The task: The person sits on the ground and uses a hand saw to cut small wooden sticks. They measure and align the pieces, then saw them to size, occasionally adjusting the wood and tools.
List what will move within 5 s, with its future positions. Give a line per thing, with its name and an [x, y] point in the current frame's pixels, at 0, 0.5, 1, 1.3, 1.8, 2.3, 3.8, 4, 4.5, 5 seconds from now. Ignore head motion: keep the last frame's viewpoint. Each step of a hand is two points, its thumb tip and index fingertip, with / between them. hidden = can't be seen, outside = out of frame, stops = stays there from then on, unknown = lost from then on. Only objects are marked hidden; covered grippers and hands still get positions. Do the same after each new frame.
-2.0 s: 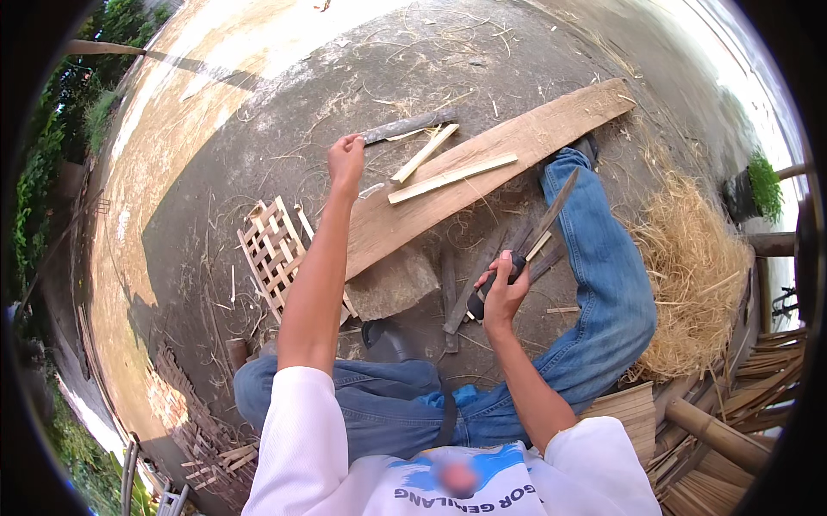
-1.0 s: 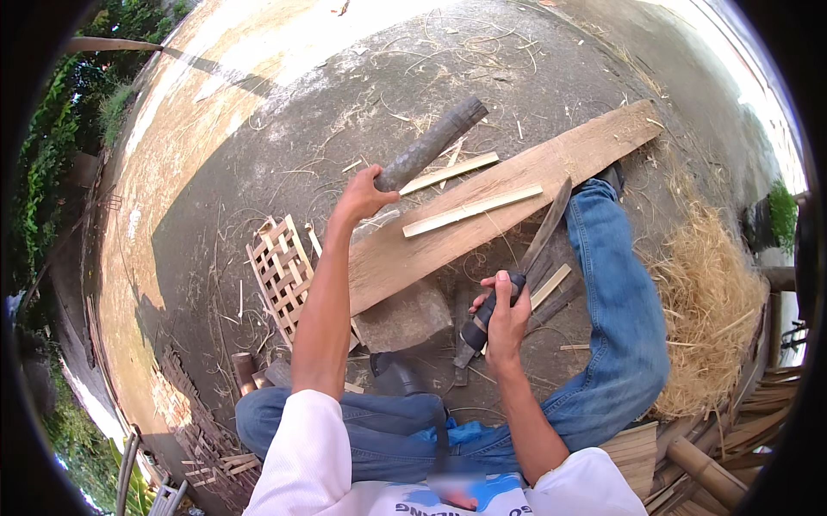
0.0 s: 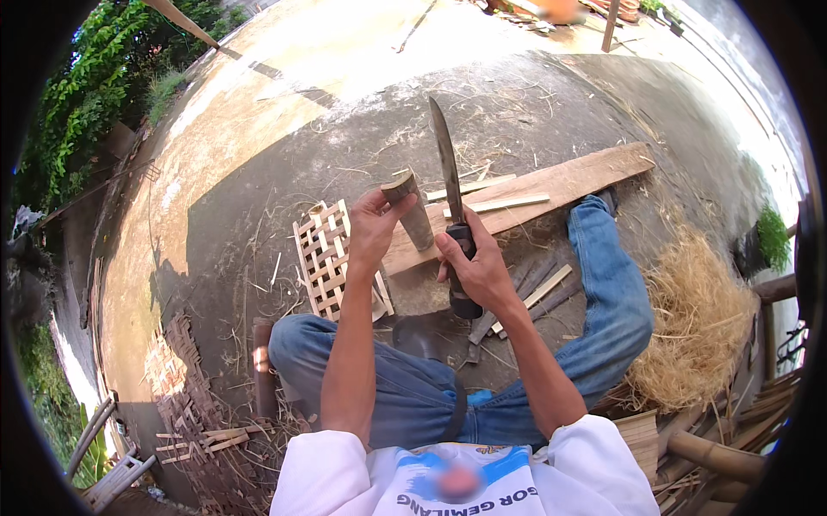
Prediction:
large knife with black handle: [456, 213] [421, 205] [422, 205] [452, 205] [459, 219] [449, 208] [487, 258] [510, 279] [515, 302] [515, 291]
wide dark bamboo piece: [411, 212] [413, 213] [413, 212] [436, 216] [424, 231] [429, 191] [506, 196] [503, 185] stops
left hand: [416, 200]/[411, 188] [421, 203]/[421, 194] [419, 207]/[418, 193] [384, 33]/[374, 16] [457, 115]/[448, 99] [413, 147]/[417, 153] [474, 151]/[446, 135] [455, 252]/[437, 247] [466, 288]/[459, 276] [481, 284]/[475, 269]
right hand: [438, 237]/[449, 204] [420, 231]/[424, 193] [419, 229]/[429, 187] [446, 225]/[465, 189] [442, 243]/[461, 204] [444, 234]/[457, 195] [471, 277]/[474, 282] [490, 277]/[489, 282] [504, 303]/[521, 308] [503, 254]/[497, 261]

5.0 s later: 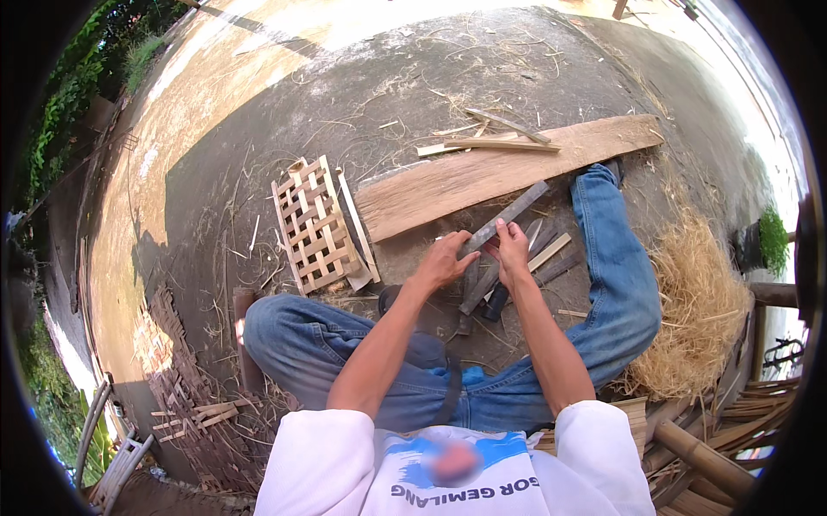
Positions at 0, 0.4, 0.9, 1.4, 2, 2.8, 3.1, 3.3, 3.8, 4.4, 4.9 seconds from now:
wide dark bamboo piece: [501, 142] [501, 142] [501, 142] [501, 142] [501, 142] [501, 142] [501, 137] [511, 133] [542, 236] [554, 255] [548, 271]
steel ruler: [504, 219] [461, 178] [372, 162] [372, 160] [364, 162] [415, 168] [416, 167] [415, 166] [464, 197] [436, 188] [429, 191]
left hand: [475, 252]/[469, 235] [455, 226]/[441, 202] [380, 206]/[364, 196] [385, 201]/[367, 198] [380, 201]/[373, 194] [411, 210]/[398, 195] [414, 213]/[401, 196] [417, 210]/[404, 191] [436, 232]/[433, 204] [397, 216]/[394, 187] [428, 207]/[423, 184]
right hand: [499, 220]/[492, 226] [465, 187]/[459, 192] [497, 190]/[490, 196] [508, 184]/[500, 191] [504, 183]/[489, 194] [522, 151]/[525, 126] [532, 158]/[535, 145] [525, 168]/[530, 166] [508, 260]/[522, 264] [527, 275]/[540, 280] [534, 278]/[548, 279]

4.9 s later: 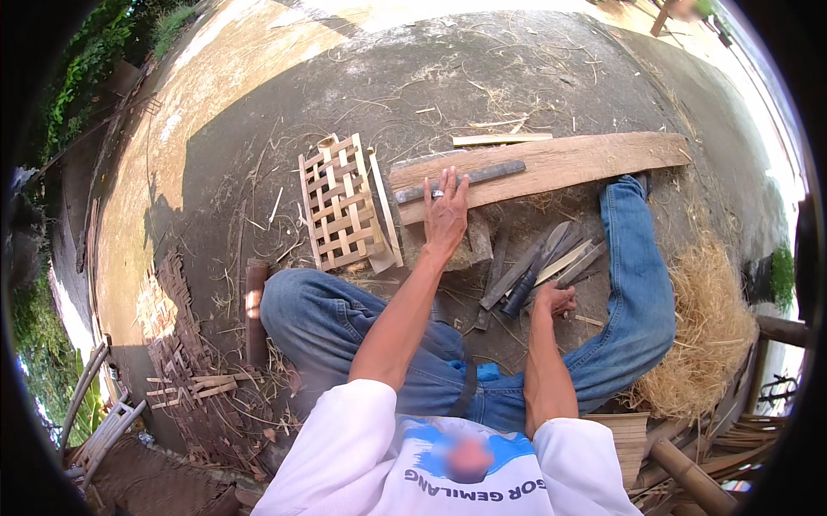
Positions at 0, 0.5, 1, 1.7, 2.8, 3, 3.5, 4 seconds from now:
bamboo slat, dark on one side: [494, 277] [494, 277] [513, 248] [510, 225] [465, 194] [463, 195] [484, 190] [474, 187]
left hand: [458, 197]/[455, 173] [450, 191]/[443, 176] [459, 188]/[447, 168] [427, 171]/[419, 160] [383, 194]/[390, 191] [382, 194]/[388, 192] [426, 206]/[413, 177] [414, 190]/[407, 165]
right hand: [553, 279]/[566, 282] [490, 277]/[507, 269] [508, 261]/[526, 258] [506, 226]/[519, 229] [462, 198]/[463, 202] [461, 199]/[460, 203] [490, 207]/[490, 200] [676, 412]/[677, 406]

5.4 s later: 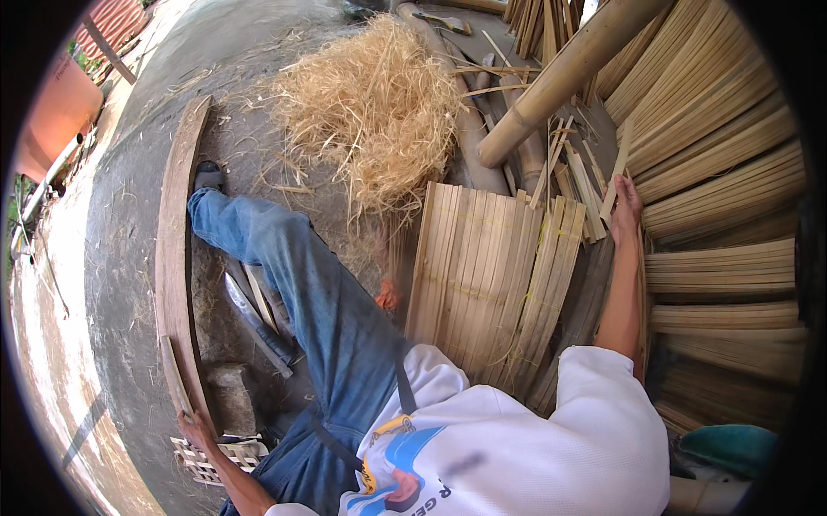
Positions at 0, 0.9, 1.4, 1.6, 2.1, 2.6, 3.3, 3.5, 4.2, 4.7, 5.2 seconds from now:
steel ruler: hidden [177, 375] [196, 373] [199, 369] [211, 362] [212, 354] [215, 355] [216, 354] [209, 351] [188, 352] [189, 353]
bamboo slat, dark on one side: [174, 377] [171, 410] stops
thin pale bamboo strip: [616, 174] [184, 354] [200, 365] [199, 349] [206, 348] [207, 347] [207, 345] [207, 345] [206, 345] [182, 345] [181, 348]
left hand: [198, 408]/[184, 404] [189, 393]/[192, 388] [202, 388]/[206, 380] [207, 386]/[210, 378] [218, 383]/[225, 376] [225, 378]/[230, 373] [230, 374]/[236, 375] [232, 373]/[238, 373] [229, 374]/[236, 373] [216, 373]/[217, 362] [216, 371]/[211, 360]
right hand: [622, 182]/[617, 183] [187, 361]/[188, 352] [201, 371]/[198, 355] [201, 358]/[198, 340] [210, 354]/[208, 333] [212, 354]/[209, 335] [209, 359]/[204, 327] [210, 357]/[204, 328] [204, 345]/[203, 325] [184, 351]/[185, 352] [183, 354]/[180, 351]

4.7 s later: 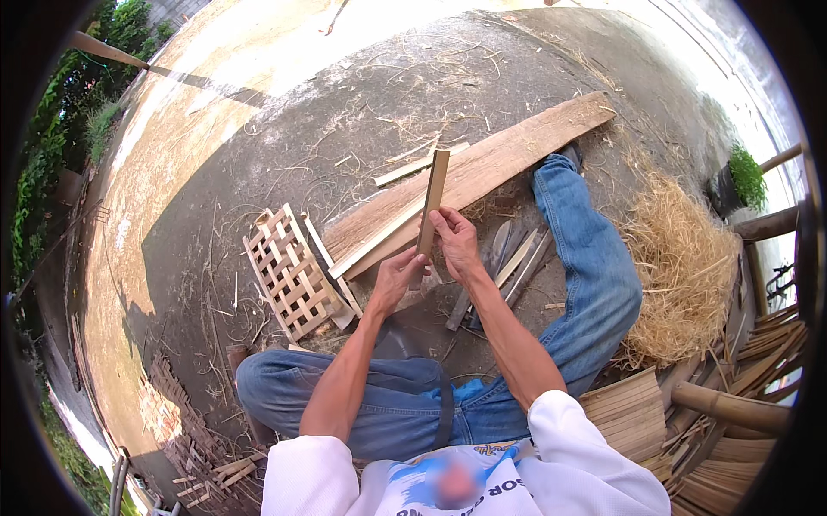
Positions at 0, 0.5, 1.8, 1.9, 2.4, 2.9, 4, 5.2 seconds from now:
steel ruler: [426, 213] [428, 215] hidden hidden [397, 217] [381, 203] [394, 218] [396, 216]
bamboo slat, dark on one side: [382, 233] [382, 233] [382, 233] [382, 233] [383, 247] [390, 220] [398, 232] [402, 230]
thin pale bamboo strip: [433, 204] [431, 205] [418, 240] [411, 239] [381, 227] [366, 215] [383, 224] [383, 225]
left hand: [423, 256]/[428, 248] [427, 256]/[430, 242] [418, 252]/[410, 224] [411, 249]/[403, 225] [383, 236]/[371, 222] [371, 225]/[354, 208] [387, 230]/[378, 214] [389, 231]/[379, 218]
right hand: [434, 212]/[428, 210] [434, 214]/[427, 205] [417, 239]/[415, 233] [410, 231]/[411, 223] [409, 246]/[401, 228] [409, 238]/[421, 227] [404, 218]/[395, 209] [404, 220]/[397, 210]

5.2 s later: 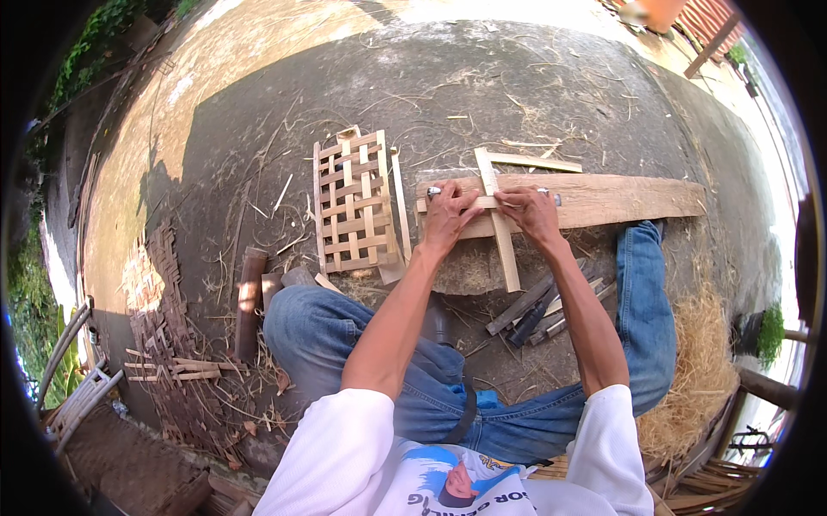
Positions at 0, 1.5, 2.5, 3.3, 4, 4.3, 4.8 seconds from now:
steel ruler: [495, 201] [489, 200] [487, 184] [499, 202] [496, 204] [499, 203] [504, 207]
bamboo slat, dark on one side: [498, 219] [483, 199] [498, 220] stops
thin pale bamboo strip: [478, 203] [465, 201] [462, 188] [478, 203] [473, 205] [477, 206] [482, 210]
left hand: [482, 213]/[478, 194] [471, 183]/[457, 159] [477, 193]/[453, 183] [506, 210]/[481, 193] [500, 203]/[479, 191] [504, 202]/[483, 188] [510, 207]/[487, 193]
right hand: [500, 209]/[497, 195] [477, 230]/[478, 199] [561, 412]/[560, 413] [570, 405]/[575, 406] [708, 382]/[704, 377] [437, 327]/[431, 310] [386, 236]/[414, 214]

